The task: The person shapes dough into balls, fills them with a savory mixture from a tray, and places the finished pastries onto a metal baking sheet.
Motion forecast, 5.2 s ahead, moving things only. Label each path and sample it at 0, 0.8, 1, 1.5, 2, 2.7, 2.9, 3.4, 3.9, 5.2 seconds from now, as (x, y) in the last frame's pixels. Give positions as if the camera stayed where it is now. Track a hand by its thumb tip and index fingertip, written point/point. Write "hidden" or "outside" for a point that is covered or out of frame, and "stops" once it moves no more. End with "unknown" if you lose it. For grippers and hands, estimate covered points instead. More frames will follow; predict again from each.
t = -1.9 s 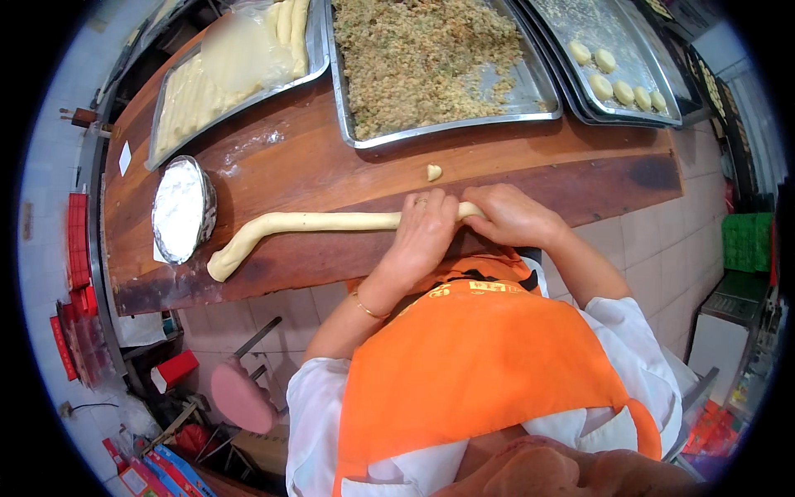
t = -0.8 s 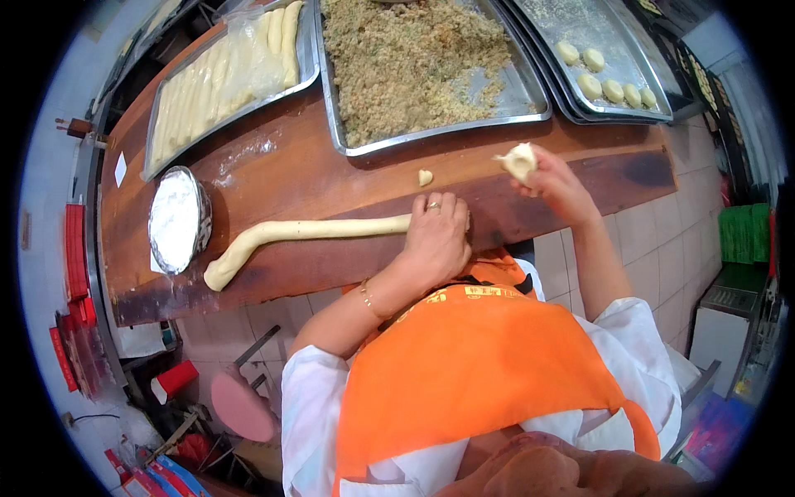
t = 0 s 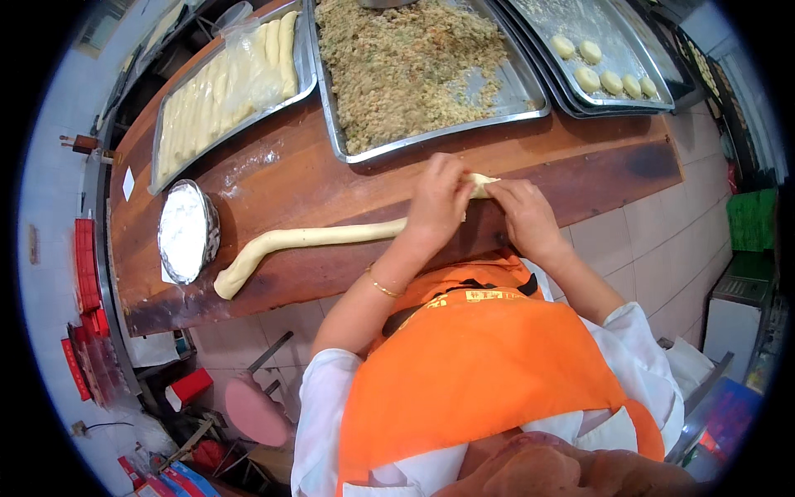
dough piece / round pastry: (479, 185) (481, 201) (481, 194) (489, 192) (497, 189) (383, 240) (382, 238) (384, 241) (388, 243) (377, 221)
left hand: (467, 183)/(466, 173) (525, 180)/(542, 146) (529, 175)/(547, 142) (522, 178)/(534, 147) (488, 183)/(488, 174) (364, 236)/(374, 225) (365, 234)/(374, 222) (369, 237)/(376, 223) (370, 241)/(379, 224) (370, 208)/(374, 189)
right hand: (509, 207)/(493, 190) (573, 202)/(565, 190) (575, 200)/(566, 188) (571, 215)/(564, 204) (489, 125)/(482, 117) (465, 30)/(480, 30) (467, 33)/(484, 35) (470, 60)/(470, 55) (440, 85)/(454, 77) (476, 24)/(457, 34)

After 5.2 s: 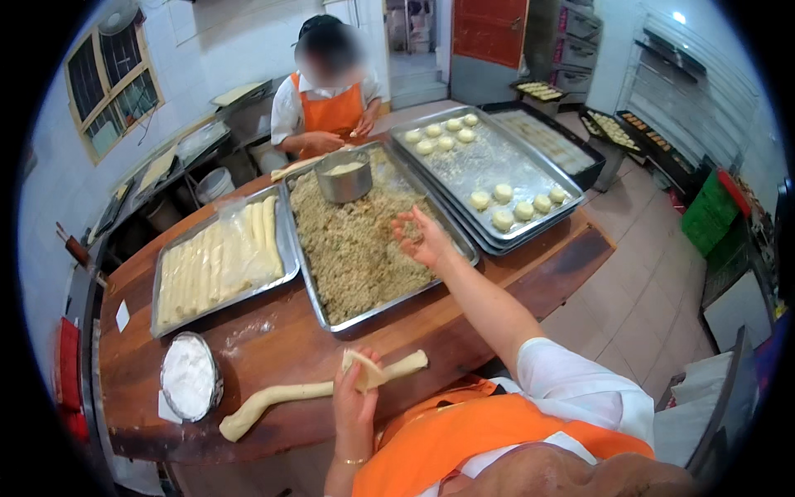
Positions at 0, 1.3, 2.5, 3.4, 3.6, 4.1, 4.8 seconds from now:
dough piece / round pastry: (364, 370) (374, 263) (384, 291) (374, 296) (372, 297) (375, 301) (387, 313)
lump of savory filling: (411, 231) hidden (384, 289) (376, 293) (377, 295) (381, 301) (387, 311)
left hand: (357, 361)/(358, 347) (375, 259)/(379, 253) (353, 269)/(372, 272) (351, 281)/(366, 277) (350, 280)/(363, 275) (352, 284)/(367, 278) (358, 304)/(385, 284)
right hand: (417, 203)/(405, 214) (387, 270)/(386, 259) (378, 288)/(367, 267) (373, 300)/(360, 276) (373, 299)/(359, 274) (378, 299)/(360, 277) (375, 334)/(361, 299)

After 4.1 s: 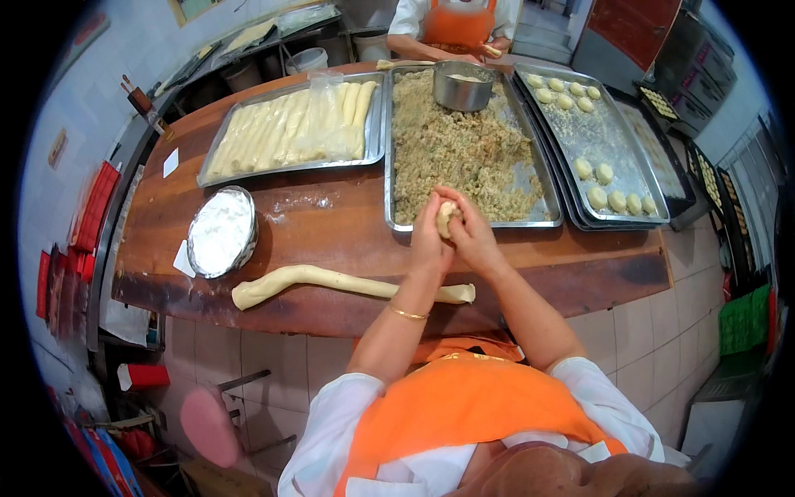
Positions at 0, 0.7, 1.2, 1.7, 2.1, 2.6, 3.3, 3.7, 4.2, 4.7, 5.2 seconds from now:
dough piece / round pastry: (447, 217) (458, 233) (468, 239) (483, 245) (476, 241) (491, 256) (480, 259) (476, 259) (477, 262) (477, 256) (467, 255)
left hand: (431, 191)/(448, 191) (431, 213)/(465, 204) (446, 221)/(471, 215) (461, 231)/(484, 226) (461, 235)/(474, 225) (462, 239)/(481, 238) (473, 258)/(482, 239) (467, 254)/(487, 244) (472, 260)/(486, 244) (476, 262)/(485, 238) (454, 251)/(478, 248)
right hand: (452, 216)/(441, 187) (439, 250)/(439, 209) (453, 235)/(454, 188) (465, 234)/(448, 226) (464, 242)/(446, 215) (477, 248)/(454, 228) (492, 235)/(450, 235) (497, 227)/(444, 229) (494, 233)/(446, 239) (503, 232)/(452, 237) (490, 226)/(442, 234)

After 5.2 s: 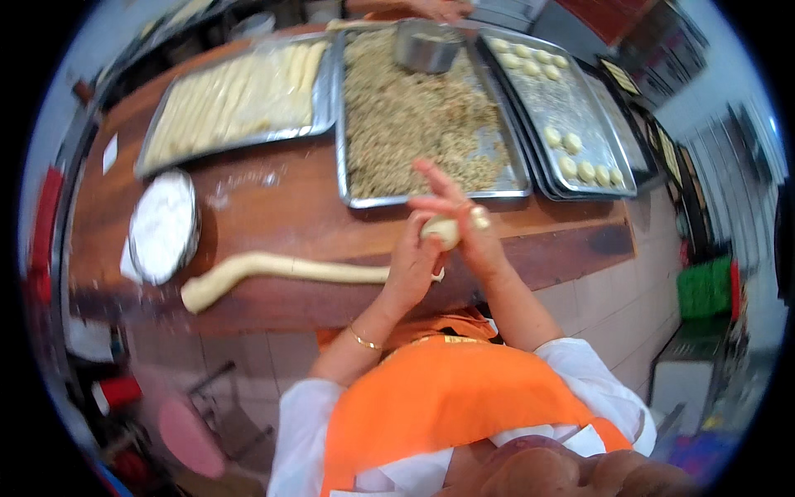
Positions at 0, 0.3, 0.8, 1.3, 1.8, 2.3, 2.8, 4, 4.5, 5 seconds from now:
dough piece / round pastry: (441, 232) (436, 237) (431, 234) (425, 227) (405, 225) (404, 222) (405, 231) (310, 220) (305, 231) (297, 221)
small dough scrap: hidden hidden hidden hidden (437, 216) hidden hidden (434, 238) stops
left hand: (427, 229)/(450, 222) (418, 225)/(443, 217) (425, 234)/(432, 215) (425, 222)/(423, 204) (396, 219)/(407, 206) (385, 210)/(405, 201) (388, 210)/(415, 215) (313, 167)/(298, 155) (312, 186)/(303, 163) (299, 170)/(296, 162)
right hand: (470, 202)/(411, 210) (449, 212)/(405, 215) (444, 203)/(409, 226) (435, 216)/(441, 211) (428, 224)/(430, 216) (425, 222)/(430, 215) (422, 234)/(425, 225) (483, 243)/(477, 232) (478, 239)/(471, 231) (482, 249)/(476, 242)

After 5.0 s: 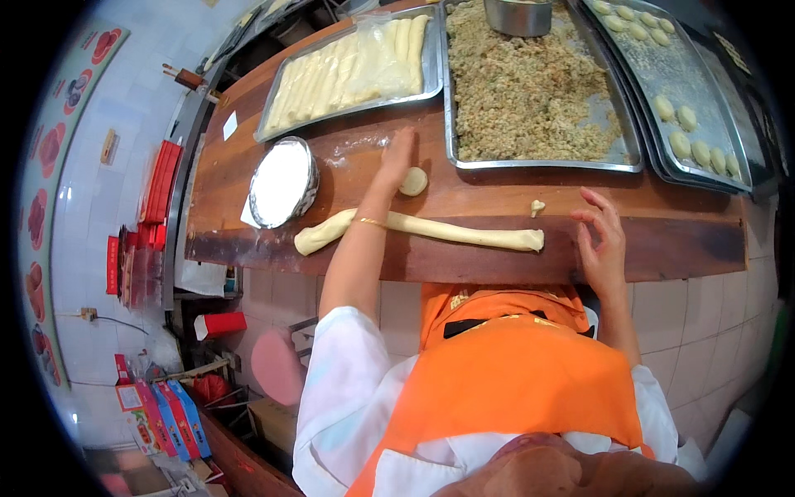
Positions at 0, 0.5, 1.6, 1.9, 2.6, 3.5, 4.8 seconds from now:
dough piece / round pastry: (412, 181) (428, 184) (515, 196) (668, 144) (708, 130) stops
left hand: (413, 134)/(412, 127) (431, 142)/(414, 123) (497, 176)/(521, 170) (513, 173)/(526, 164) (496, 194)/(503, 192) (499, 251)/(510, 234) (536, 216)/(537, 203)
right hand: (584, 225)/(579, 216) (567, 233)/(560, 225) (523, 214)/(524, 175) (657, 157)/(673, 128) (721, 117)/(725, 110) (515, 255)/(518, 231) (570, 238)/(566, 226)

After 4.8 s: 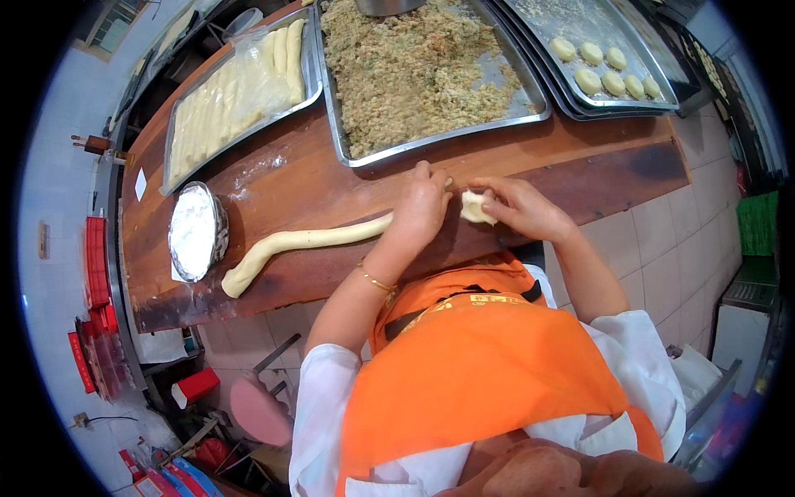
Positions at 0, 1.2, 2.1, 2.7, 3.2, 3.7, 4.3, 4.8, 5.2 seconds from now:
dough piece: (477, 207) (490, 212) (478, 197) (409, 222) (393, 235) stops
left hand: (446, 193)/(444, 179) (533, 183)/(543, 145) (468, 198)/(465, 193) (396, 208)/(413, 198) (380, 222)/(399, 211) (390, 220)/(400, 207) stops
right hand: (487, 205)/(480, 194) (579, 180)/(577, 162) (494, 106)/(491, 96) (439, 93)/(457, 89) (448, 53)/(444, 64) (450, 48)/(453, 65) (487, 35)/(467, 45) (479, 29)/(461, 45) (484, 37)/(473, 59)

